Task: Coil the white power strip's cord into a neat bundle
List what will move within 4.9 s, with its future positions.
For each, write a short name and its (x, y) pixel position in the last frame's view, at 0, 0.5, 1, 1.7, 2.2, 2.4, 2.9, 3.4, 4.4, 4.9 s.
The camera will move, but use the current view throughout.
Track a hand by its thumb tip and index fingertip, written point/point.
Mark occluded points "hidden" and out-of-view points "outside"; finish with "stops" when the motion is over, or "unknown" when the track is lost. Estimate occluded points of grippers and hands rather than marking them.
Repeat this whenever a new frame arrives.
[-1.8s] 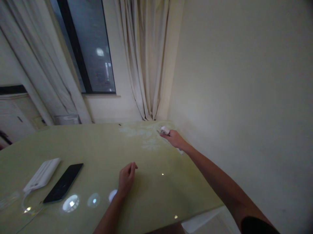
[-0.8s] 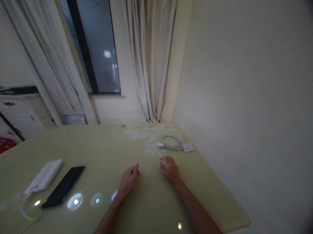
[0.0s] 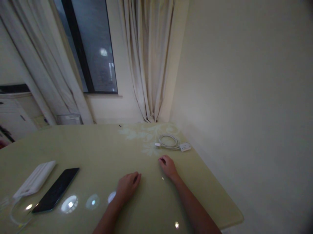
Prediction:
white power strip with cord: (172, 143) (172, 143) (172, 143) (172, 143) (170, 149) (161, 149) (148, 168) (145, 160) (144, 165) (138, 145)
left hand: (140, 175)/(137, 182) (140, 175)/(137, 182) (140, 174)/(137, 181) (138, 170)/(136, 178) (138, 170)/(135, 179) (137, 166)/(138, 172) (148, 169)/(149, 169) (121, 152)/(121, 149) (94, 124)/(95, 123) (89, 146)/(87, 137)
right hand: (160, 160)/(159, 161) (160, 160)/(159, 161) (160, 160)/(159, 161) (167, 151)/(167, 143) (164, 152)/(164, 152) (160, 138)/(160, 142) (146, 143)/(143, 149) (161, 137)/(160, 142) unknown

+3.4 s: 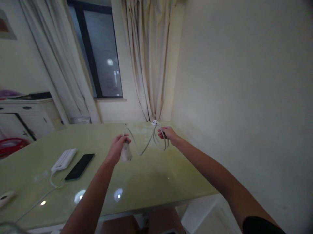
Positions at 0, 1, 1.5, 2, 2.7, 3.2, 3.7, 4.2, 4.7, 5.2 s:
white power strip with cord: (146, 142) (145, 146) (140, 127) (135, 144) (134, 145) (142, 149) (150, 141) (150, 141) (148, 142) (149, 144)
left hand: (128, 136)/(128, 135) (109, 115)/(109, 115) (107, 128)/(104, 124) (106, 163)/(105, 161) (106, 173)/(104, 167) (118, 176)/(116, 176) (149, 154)/(151, 154) (145, 149)/(148, 154) (150, 158)/(149, 147) (150, 157)/(148, 148)

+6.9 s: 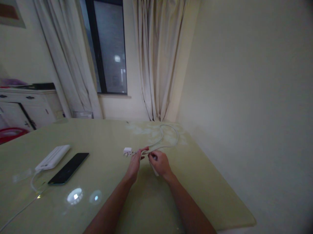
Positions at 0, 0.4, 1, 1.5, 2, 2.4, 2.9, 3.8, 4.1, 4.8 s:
white power strip with cord: (155, 149) (147, 149) (146, 158) (147, 127) (152, 146) (151, 149) (145, 144) (148, 147) (149, 150) (150, 156)
left hand: (141, 149)/(147, 148) (91, 148)/(98, 155) (68, 134)/(68, 143) (127, 139)/(126, 137) (154, 144)/(155, 142) (157, 152)/(158, 152) (132, 135)/(131, 138) (136, 147)/(135, 149) (140, 151)/(141, 150) (146, 152)/(144, 151)
right hand: (148, 155)/(148, 158) (169, 149)/(169, 153) (188, 138)/(187, 138) (167, 124)/(166, 119) (159, 154)/(155, 150) (155, 154)/(154, 156) (169, 145)/(167, 144) (179, 145)/(181, 143) (171, 146)/(172, 143) (163, 152)/(156, 146)

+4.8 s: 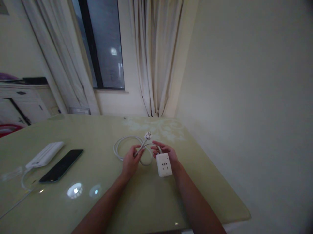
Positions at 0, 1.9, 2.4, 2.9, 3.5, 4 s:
white power strip with cord: (146, 153) (139, 147) (137, 147) (137, 147) (139, 151) (136, 143)
left hand: (143, 149)/(141, 148) (142, 150)/(142, 158) (143, 150)/(147, 147) (151, 163)/(147, 147) (146, 161)/(149, 150) (138, 150)/(140, 146)
right hand: (160, 148)/(153, 143) (143, 155)/(141, 160) (145, 152)/(143, 163) (149, 147)/(149, 156) (146, 151)/(147, 155) (139, 161)/(139, 152)

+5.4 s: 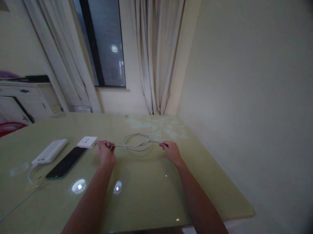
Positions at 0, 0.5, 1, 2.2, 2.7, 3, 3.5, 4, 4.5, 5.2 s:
white power strip with cord: (132, 143) (131, 145) (134, 141) (146, 143) (145, 143) (143, 144) (143, 144) (142, 143) (140, 143) (138, 144)
left hand: (101, 136)/(106, 142) (76, 149)/(84, 148) unknown
right hand: (160, 143)/(160, 148) (183, 136)/(181, 139) (160, 143)/(158, 138) (149, 158)/(147, 144) (150, 150)/(148, 144) (149, 148)/(158, 137) (150, 146)/(159, 136) (151, 145)/(154, 142) (150, 147)/(150, 139) (150, 156)/(145, 142)

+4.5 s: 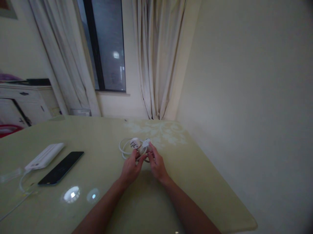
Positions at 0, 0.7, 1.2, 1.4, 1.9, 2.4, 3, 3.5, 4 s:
white power strip with cord: (138, 148) (137, 149) (136, 151) (136, 150) (137, 152) (140, 157) (139, 159) (141, 155) (143, 152)
left hand: (145, 156)/(142, 148) (139, 152)/(141, 154) (142, 156)/(142, 153) (141, 153)/(138, 152) (134, 146)/(135, 151) (130, 144)/(132, 148) (109, 141)/(111, 145) (116, 146)/(116, 151) (124, 146)/(124, 148)
right hand: (148, 153)/(149, 144) (149, 161)/(144, 147) (149, 160)/(143, 153) (149, 157)/(147, 153) (146, 156)/(145, 152) (143, 159)/(143, 164) (157, 162)/(157, 164) (152, 156)/(152, 152) (155, 148)/(156, 153)

